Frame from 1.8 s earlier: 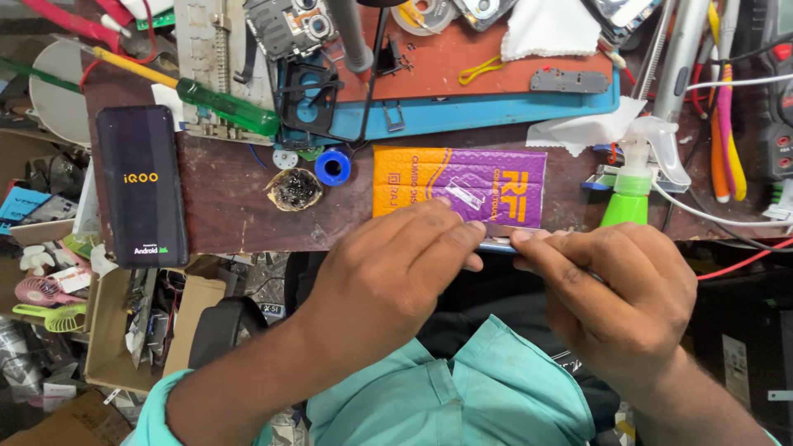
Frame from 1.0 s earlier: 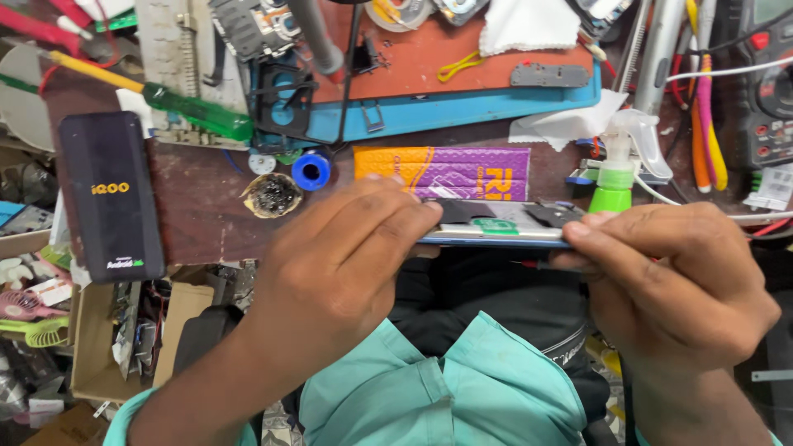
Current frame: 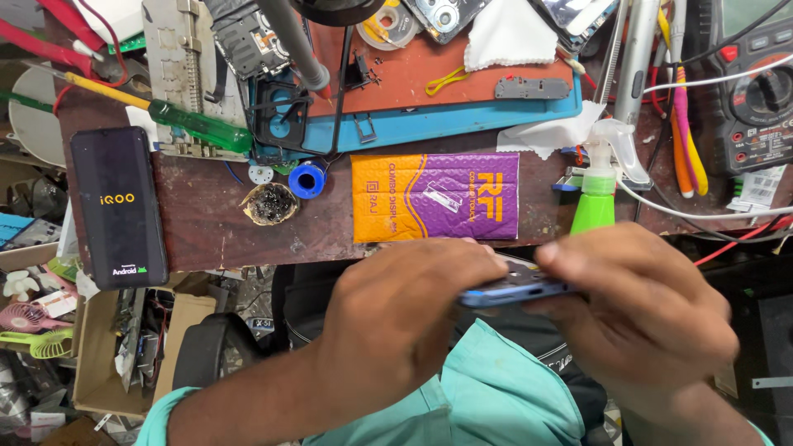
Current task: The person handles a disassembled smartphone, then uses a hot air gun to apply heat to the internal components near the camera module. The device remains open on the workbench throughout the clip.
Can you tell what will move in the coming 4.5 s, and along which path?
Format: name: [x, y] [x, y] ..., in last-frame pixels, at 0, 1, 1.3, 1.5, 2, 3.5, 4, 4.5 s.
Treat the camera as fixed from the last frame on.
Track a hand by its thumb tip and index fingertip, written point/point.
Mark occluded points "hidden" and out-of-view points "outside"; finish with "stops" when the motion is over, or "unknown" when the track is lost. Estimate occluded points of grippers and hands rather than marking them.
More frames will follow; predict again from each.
blue smartphone with open back: [511, 285] [473, 200] [475, 199] [472, 195] [468, 189] [459, 186] [439, 182] [477, 199]
left hand: [462, 297]/[488, 262] [446, 223]/[456, 187] [441, 205]/[444, 192] [441, 210]/[446, 185] [438, 200]/[440, 183] [396, 190]/[405, 170] [370, 183]/[378, 163] [396, 183]/[391, 166]
right hand: [538, 282]/[561, 250] [499, 200]/[473, 187] [486, 213]/[499, 183] [510, 199]/[494, 177] [515, 200]/[492, 178] [500, 197]/[514, 175] [510, 190]/[517, 170] [555, 189]/[585, 147]

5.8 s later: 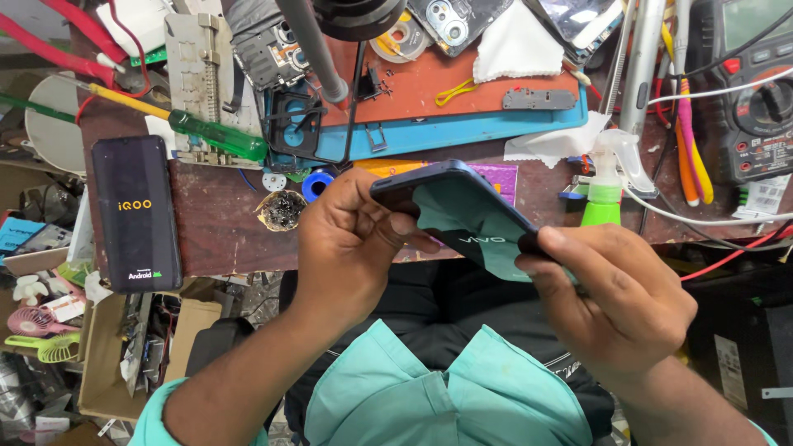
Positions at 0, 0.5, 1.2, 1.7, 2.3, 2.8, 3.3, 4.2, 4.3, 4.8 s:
blue smartphone with open back: [468, 221] [469, 220] [470, 244] [472, 239] [511, 240] [519, 236] [452, 217] [456, 205] [458, 200] [448, 195]
left hand: [412, 212]/[411, 195] [409, 220]/[406, 197] [441, 254]/[430, 224] [425, 244]/[407, 228] [427, 299]/[436, 287] [460, 288]/[436, 302] [374, 165]/[413, 176] [433, 269]/[429, 160] [428, 261]/[431, 161] [424, 253]/[443, 171]
right hand: [527, 251]/[554, 226] [527, 246]/[555, 218] [534, 253]/[558, 227] [553, 240]/[566, 223] [559, 267]/[554, 265] [564, 283]/[554, 278] [468, 288]/[474, 260] [466, 270]/[457, 262] [526, 267]/[519, 261] [668, 128]/[678, 131]

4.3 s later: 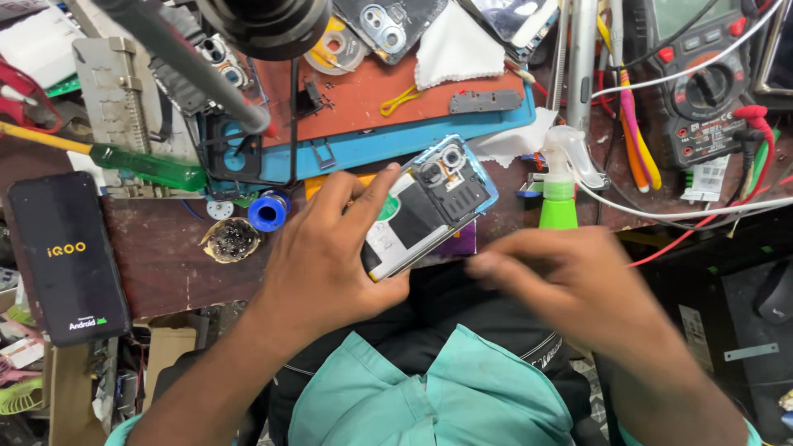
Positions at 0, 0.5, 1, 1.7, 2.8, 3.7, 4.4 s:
blue smartphone with open back: [419, 211] [409, 206] [400, 200] stops
silver pen-shaped electric screwdriver: [581, 62] [581, 62] [655, 60] [780, 197] [743, 105] [695, 341] [542, 334]
green spray bottle: [559, 198] [559, 198] [559, 198] [555, 210] [618, 132] [592, 116] [592, 116]
left hand: [396, 275]/[388, 172] [392, 266]/[401, 182] [539, 276]/[575, 247] [547, 244]/[533, 206] [559, 167]/[568, 113] [615, 337]/[607, 310] [506, 299]/[550, 274]
right hand: [494, 271]/[488, 264] [620, 118]/[631, 119] [664, 78]/[645, 91] [698, 237]/[700, 256] [570, 143]/[623, 137] [734, 347]/[723, 306] [566, 334]/[545, 294]

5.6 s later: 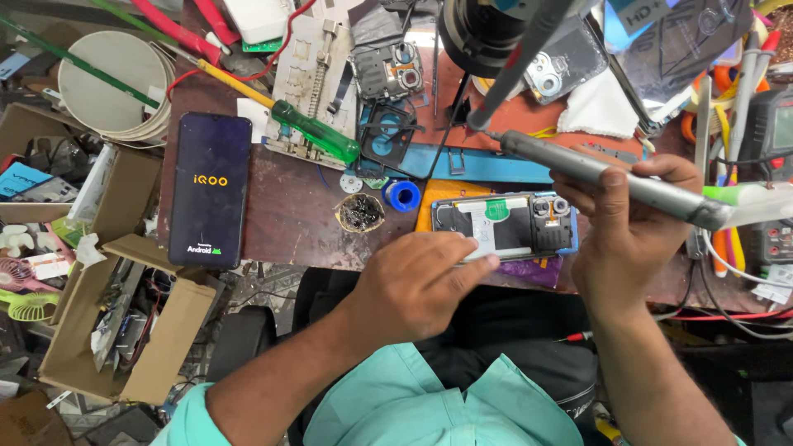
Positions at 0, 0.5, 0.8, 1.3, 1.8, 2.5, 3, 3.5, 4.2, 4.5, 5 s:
silver pen-shaped electric screwdriver: [613, 181] [670, 216] [654, 277] [660, 303] [655, 341] [669, 302] [645, 316] [650, 340] [654, 312] [679, 315] [670, 377]
left hand: [467, 277]/[490, 260] [480, 257]/[478, 229] [500, 286]/[505, 237] [485, 280]/[488, 263] [495, 303]/[501, 280] [496, 298]/[499, 273] [487, 298]/[490, 287] [492, 305]/[479, 311] [491, 328]/[482, 332] [487, 319]/[483, 317] [511, 347]/[513, 333]
right hand: [618, 172]/[644, 174] [696, 225]/[709, 226] [689, 279]/[684, 276] [732, 316]/[724, 304] [710, 351]/[667, 330] [728, 320]/[698, 308] [679, 330]/[706, 301] [623, 351]/[721, 316] [657, 312]/[656, 295] [695, 330]/[685, 310] [711, 395]/[688, 358]

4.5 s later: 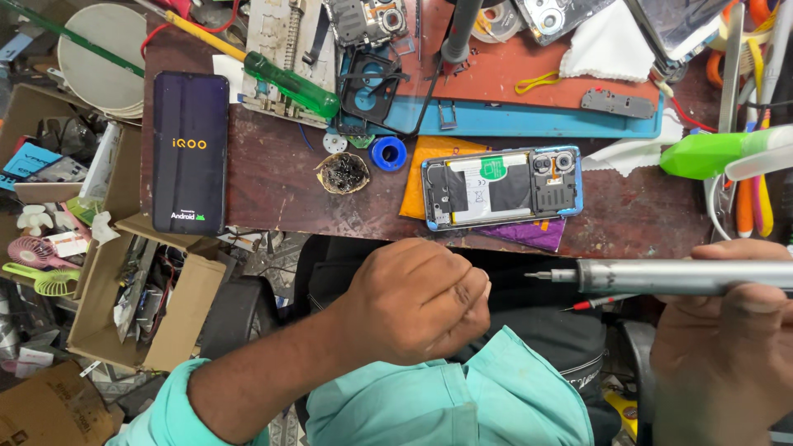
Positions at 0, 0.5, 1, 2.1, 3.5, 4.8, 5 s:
blue smartphone with open back: [502, 187] [502, 187] [502, 187] [502, 187] [497, 185] [487, 192] [489, 191]
silver pen-shaped electric screwdriver: [694, 276] [680, 343] [668, 351] [681, 306] [735, 223] [704, 227] [702, 221]
left hand: [478, 282]/[472, 280] [502, 310]/[502, 294] [500, 305]/[496, 296] [505, 304]/[502, 273] [509, 250]/[509, 237] [509, 255]/[501, 243] [508, 254]/[501, 244]
right hand: [710, 291]/[702, 271] [725, 362]/[703, 324] [721, 380]/[701, 326] [749, 331]/[703, 309] [748, 227]/[775, 216] [664, 216]/[742, 208] [624, 214]/[698, 199]

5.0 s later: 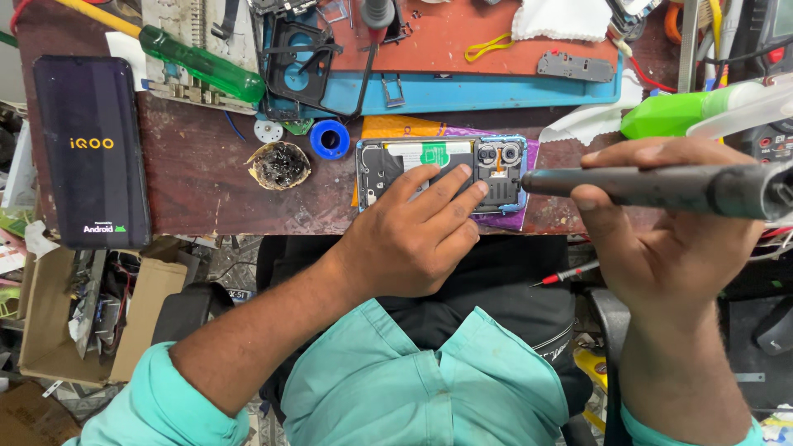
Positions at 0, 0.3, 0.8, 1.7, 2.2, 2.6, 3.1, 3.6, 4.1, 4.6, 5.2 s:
silver pen-shaped electric screwdriver: [663, 188] [663, 175] [659, 165] [647, 219] [643, 225] [643, 226] [676, 169] [669, 164] [664, 133] [666, 153] [641, 208]
left hand: [471, 236]/[463, 225] [474, 235]/[465, 222] [475, 234]/[465, 221] [475, 222]/[477, 206] [471, 219]/[476, 206] [477, 222]/[479, 196] [474, 224]/[477, 206] [474, 225]/[477, 207] [476, 224]/[475, 208] [485, 232]/[470, 215] [483, 228]/[471, 213]
right hand: [585, 186]/[658, 165] [589, 179]/[669, 157] [591, 176]/[649, 148] [659, 236]/[721, 187] [650, 248]/[716, 190] [677, 249]/[704, 182] [678, 191]/[701, 161] [632, 175]/[700, 152] [595, 157]/[683, 122] [651, 176]/[731, 132] [642, 224]/[707, 171]

